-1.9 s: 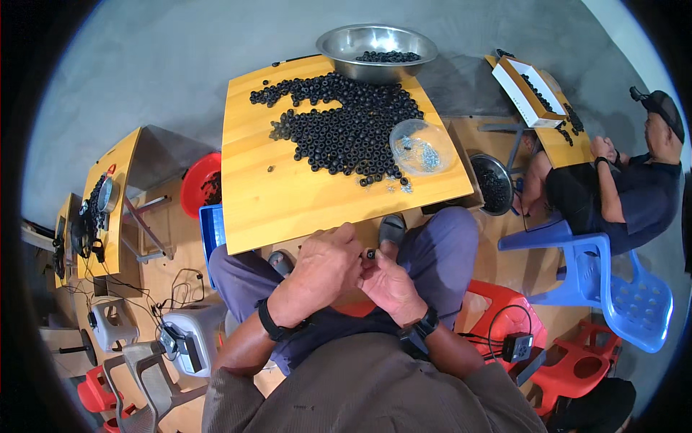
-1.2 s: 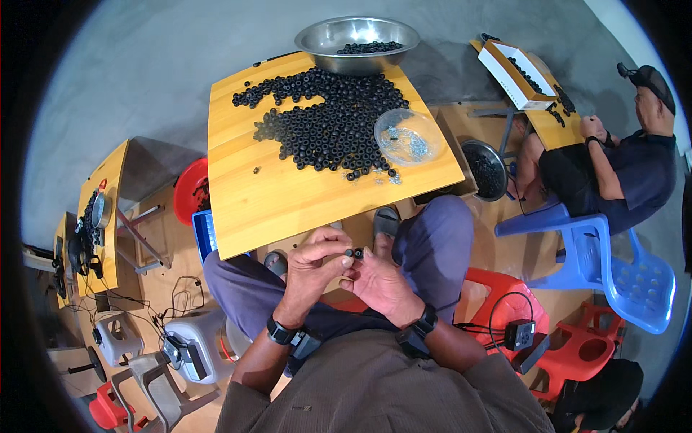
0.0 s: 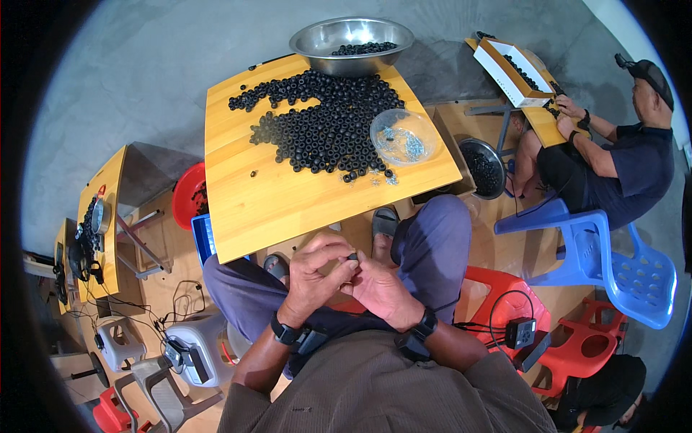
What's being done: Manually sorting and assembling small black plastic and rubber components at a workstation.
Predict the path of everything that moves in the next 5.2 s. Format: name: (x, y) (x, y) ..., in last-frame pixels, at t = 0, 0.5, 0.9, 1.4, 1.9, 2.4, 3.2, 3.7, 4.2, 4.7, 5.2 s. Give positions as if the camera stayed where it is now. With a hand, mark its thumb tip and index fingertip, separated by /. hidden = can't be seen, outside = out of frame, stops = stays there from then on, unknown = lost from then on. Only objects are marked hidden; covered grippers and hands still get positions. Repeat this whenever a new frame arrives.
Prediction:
left hand: (351, 266)/(349, 255) (352, 267)/(353, 256) (355, 251)/(351, 270) (359, 257)/(355, 267) (370, 271)/(369, 247) (360, 271)/(362, 257) (351, 273)/(353, 265) (339, 271)/(349, 265) stops
right hand: (364, 254)/(349, 259) (362, 257)/(352, 267) (353, 268)/(345, 275) (350, 278)/(346, 286) (373, 256)/(355, 261) (371, 263)/(354, 268) (358, 267)/(353, 272) (353, 262)/(345, 268) (352, 263)/(348, 270) (355, 269)/(350, 275) (355, 267)/(345, 271)

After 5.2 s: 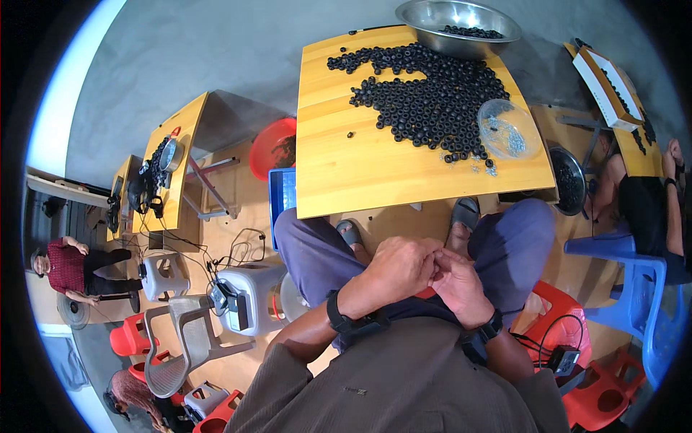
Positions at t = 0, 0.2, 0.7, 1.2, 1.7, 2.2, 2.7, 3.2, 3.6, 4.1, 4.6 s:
black plastic ring: hidden hidden hidden (430, 246) (424, 248) (431, 250) (440, 247) stops
left hand: (429, 257)/(436, 252) (435, 259)/(445, 249) (428, 243)/(428, 239) (457, 310)/(466, 303) (480, 366)/(482, 364) (471, 383)/(468, 377) (488, 374)/(485, 368) (484, 372)/(486, 364) (450, 215)/(452, 209) (392, 189)/(395, 179) (388, 185)/(397, 181)
right hand: (441, 252)/(429, 254) (444, 256)/(435, 259) (435, 249)/(433, 254) (436, 247)/(426, 253) (428, 247)/(417, 251) (436, 250)/(425, 255) (446, 248)/(434, 252) stops

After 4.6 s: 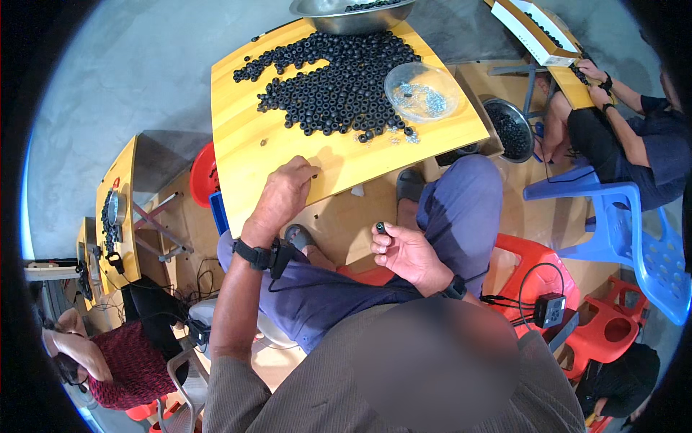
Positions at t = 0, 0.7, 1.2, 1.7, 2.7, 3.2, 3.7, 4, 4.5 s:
small black cylindrical insert: (315, 176) (345, 206) (364, 226) (366, 229) (361, 231) (369, 235) (371, 237) (374, 237) hidden
left hand: (307, 181)/(315, 174) (343, 217)/(349, 205) (362, 237)/(371, 223) (366, 240)/(364, 229) (364, 243)/(364, 227) (369, 246)/(371, 228) (371, 247)/(374, 230) (373, 247)/(375, 231) (376, 242)/(379, 230)

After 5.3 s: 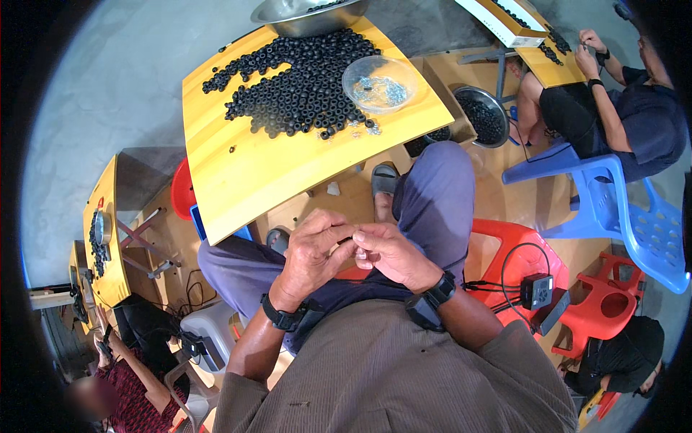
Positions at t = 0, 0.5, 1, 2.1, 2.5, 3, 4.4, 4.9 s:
left hand: (352, 246)/(353, 232) (358, 230)/(359, 226) (375, 223)/(365, 229) (234, 159)/(228, 154) (259, 160)/(257, 160) (324, 149)/(318, 143) (285, 173)/(282, 172) (286, 175)/(285, 174)
right hand: (356, 233)/(349, 243) (353, 237)/(346, 248) (358, 234)/(356, 246) (450, 98)/(449, 102) (455, 124)/(447, 122) (454, 137)/(445, 133) (344, 140)/(340, 133) (351, 141)/(341, 133)

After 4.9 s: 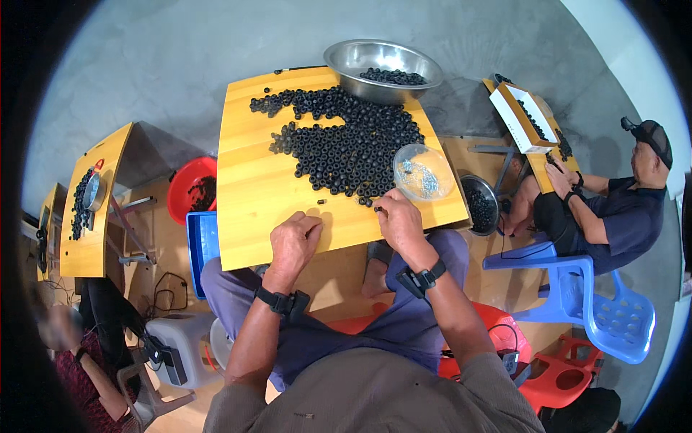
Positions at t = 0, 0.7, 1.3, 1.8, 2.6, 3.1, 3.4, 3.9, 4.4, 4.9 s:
small black cylindrical insert: (321, 201) (321, 201) (321, 201) (321, 201) (321, 201) (321, 201) (321, 201) (318, 202) (336, 237) (360, 282)
black plastic ring: (377, 209) (357, 243) (357, 258) (349, 262) (350, 271) (357, 277) (363, 284) (383, 268) (371, 273) (366, 283)
tiny metal washer: hidden (347, 245) (347, 254) (347, 262) (352, 271) (355, 277) (367, 272) (383, 266) (371, 273) (366, 283)
left hand: (317, 228)/(316, 226) (340, 250)/(340, 245) (347, 266)/(349, 256) (344, 271)/(342, 259) (344, 281)/(344, 276) (352, 284)/(356, 274) (357, 290)/(361, 280) (317, 208)/(314, 202) (359, 273)/(360, 266) (355, 291)/(360, 278)
right hand: (382, 214)/(375, 205) (357, 255)/(358, 233) (359, 268)/(357, 246) (352, 274)/(352, 250) (351, 282)/(344, 271) (363, 278)/(347, 274) (368, 281)/(354, 280) (391, 269)/(375, 270) (377, 276)/(360, 271) (375, 286)/(359, 279)

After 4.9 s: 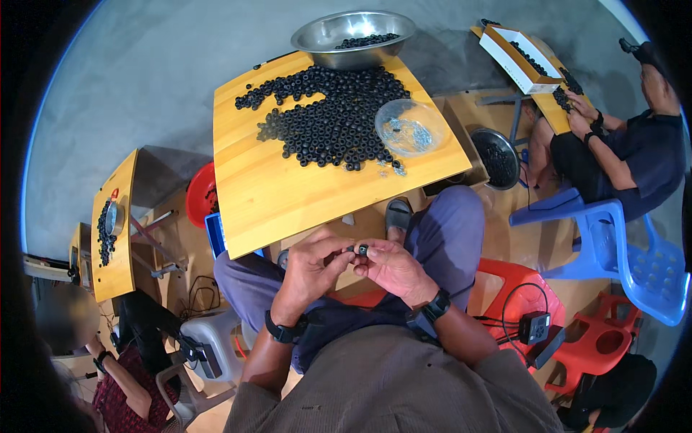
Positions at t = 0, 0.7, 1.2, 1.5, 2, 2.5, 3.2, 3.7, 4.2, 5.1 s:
left hand: (349, 259)/(351, 245) (353, 263)/(353, 248) (352, 264)/(355, 249) (359, 268)/(367, 251) (358, 269)/(359, 251) (352, 241)/(345, 254) (362, 237)/(354, 250) (376, 238)/(365, 249) (374, 233)/(368, 243) (387, 234)/(380, 243)
right hand: (372, 251)/(354, 246) (368, 256)/(350, 252) (365, 257)/(348, 254) (367, 262)/(352, 259) (365, 256)/(354, 258) (352, 250)/(343, 254) (369, 238)/(361, 240) (379, 243)/(369, 242) (370, 251)/(366, 255) (370, 253)/(363, 252)

